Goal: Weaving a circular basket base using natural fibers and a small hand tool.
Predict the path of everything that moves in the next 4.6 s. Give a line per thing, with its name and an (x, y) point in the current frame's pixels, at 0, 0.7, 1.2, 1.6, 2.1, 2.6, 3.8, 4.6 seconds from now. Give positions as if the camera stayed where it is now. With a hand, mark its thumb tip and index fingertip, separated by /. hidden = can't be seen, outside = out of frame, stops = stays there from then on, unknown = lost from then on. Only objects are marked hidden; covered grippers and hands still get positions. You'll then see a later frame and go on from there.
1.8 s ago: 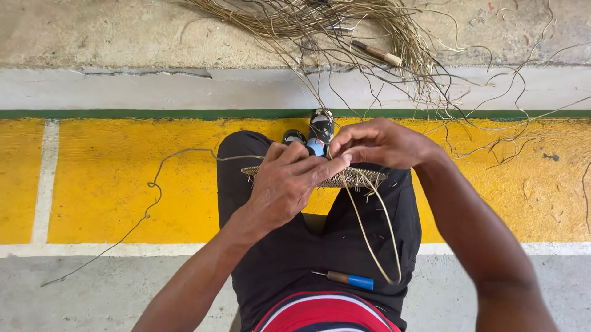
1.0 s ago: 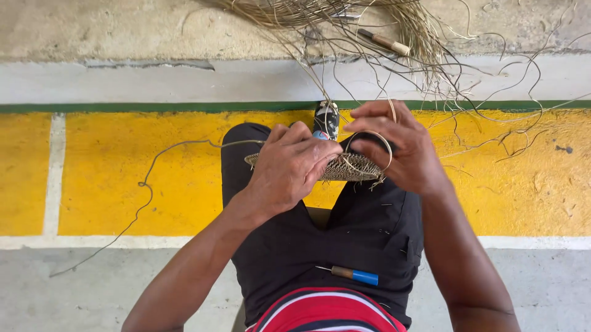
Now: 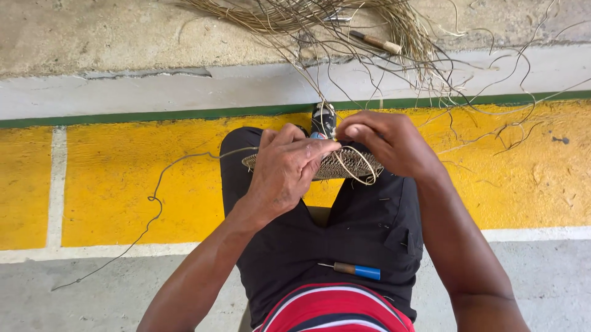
round woven basket base: (314, 163) (308, 167) (308, 163) (311, 167) (304, 167) (302, 165) (302, 168) (317, 166)
pale weaving fiber strand: (360, 170) (317, 121) (380, 149) (383, 167) (387, 190) hidden (400, 196) (360, 242)
left hand: (325, 159)/(338, 145) (321, 161)/(337, 146) (319, 153)/(331, 145) (326, 150)/(333, 138) (329, 155)/(330, 141) (327, 153)/(328, 138) (323, 158)/(333, 136) (317, 165)/(336, 147)
right hand: (350, 129)/(341, 127) (326, 118)/(316, 116) (327, 68)/(328, 76) unknown

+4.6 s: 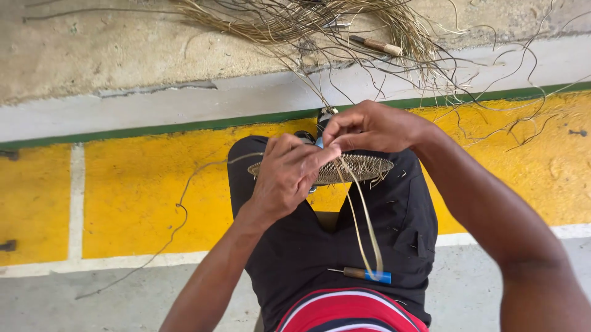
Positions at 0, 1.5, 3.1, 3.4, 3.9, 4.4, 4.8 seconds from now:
round woven basket base: (320, 169) (313, 169) (333, 164) (324, 163) (319, 163) (332, 163) (337, 160)
pale weaving fiber strand: (371, 242) (352, 163) hidden (424, 143) (404, 182) (360, 226) (346, 236)
left hand: (322, 168)/(337, 150) (323, 162)/(326, 149) (321, 149)/(331, 136) (317, 150)/(332, 134) (321, 153)/(334, 136) (321, 154)/(337, 140) (320, 154)/(335, 144)

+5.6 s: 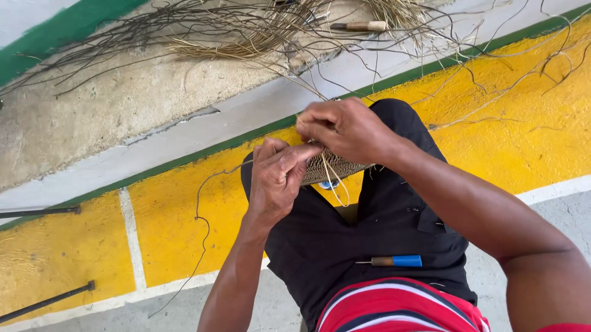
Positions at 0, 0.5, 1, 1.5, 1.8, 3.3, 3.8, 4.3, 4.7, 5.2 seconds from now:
round woven basket base: (328, 163) (323, 161) (323, 167) (310, 170) (309, 170) (326, 167) (325, 166) (325, 168) (311, 170) (309, 171)
pale weaving fiber strand: (338, 189) (316, 151) (276, 80) (356, 150) (370, 150) (333, 194) (310, 154) (267, 78) (377, 144) (365, 143)

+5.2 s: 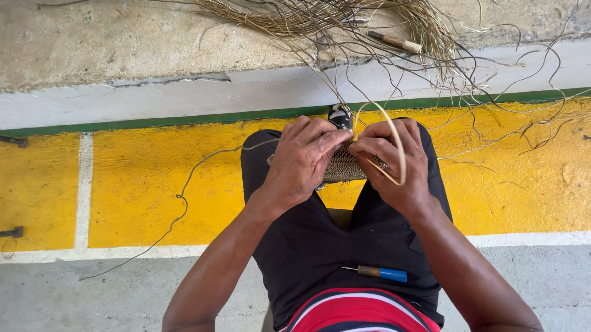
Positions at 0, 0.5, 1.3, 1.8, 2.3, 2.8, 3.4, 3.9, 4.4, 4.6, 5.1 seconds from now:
round woven basket base: (335, 160) (336, 160) (357, 157) (357, 159) (355, 160) (342, 161) (335, 163) (335, 163) (342, 161) (345, 165) (346, 181)
pale weaving fiber strand: (400, 148) (403, 162) (331, 129) (333, 99) (351, 115) (377, 136) (374, 131) (369, 136) (387, 153) (385, 191) (401, 250)
left hand: (337, 148)/(350, 134) (335, 152)/(349, 138) (335, 154)/(348, 144) (337, 151)/(351, 141) (338, 143)/(348, 133) (330, 147)/(347, 135) (332, 148)/(346, 135) (330, 147)/(345, 133) (330, 150)/(348, 133) (332, 161)/(352, 141) (348, 206)/(348, 193)
right hand: (352, 153)/(354, 144) (358, 163)/(352, 151) (360, 75)/(354, 77) outside unknown

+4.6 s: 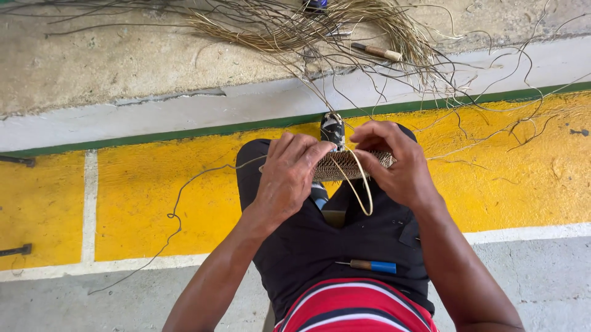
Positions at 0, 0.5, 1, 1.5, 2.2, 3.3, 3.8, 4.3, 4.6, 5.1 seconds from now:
round woven basket base: (328, 166) (331, 181) (327, 186) (319, 173) (324, 159) (307, 171) (323, 165) (331, 169) stops
pale weaving fiber strand: (366, 189) (386, 245) (379, 251) (382, 194) (378, 150) (354, 154) (354, 103) (390, 81) (408, 113) (386, 127)
left hand: (316, 163)/(332, 143) (333, 205)/(332, 192) (338, 211)/(326, 202) (336, 169)/(339, 155) (341, 138)/(346, 129) (332, 144)/(343, 138) (339, 144)/(352, 140) (338, 138)/(348, 137) (333, 140)/(350, 133) (332, 144)/(349, 136)
right hand: (349, 160)/(351, 144) (358, 202)/(363, 192) (360, 208)/(360, 200) (356, 170)/(353, 162) (366, 110)/(369, 113) (348, 107)/(340, 107) (371, 27)/(365, 44) (422, 33)/(429, 31) (370, 141)/(378, 134) (357, 149)/(361, 148)

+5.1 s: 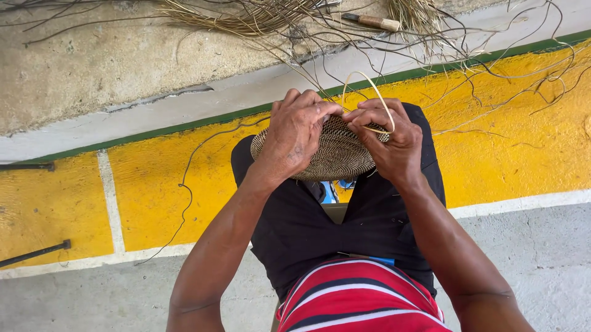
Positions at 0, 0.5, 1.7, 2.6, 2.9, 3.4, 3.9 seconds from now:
round woven basket base: (319, 148) (317, 149) (325, 151) (322, 159) (317, 166) (315, 164) (310, 154)
pale weaving fiber strand: (379, 97) (371, 101) (372, 188) (347, 159) (347, 152) (350, 156) (360, 121)
left hand: (321, 122)/(339, 111) (321, 123)/(339, 111) (328, 149)/(344, 134) (335, 183)/(319, 177) (331, 176)/(312, 171) (327, 172)/(326, 159) (331, 136)/(328, 125)
right hand: (348, 126)/(353, 124) (347, 128)/(352, 127) (337, 134)/(329, 132) (356, 169)/(358, 158) (353, 179)/(354, 167) (355, 168)/(356, 159) (355, 106)/(343, 102)

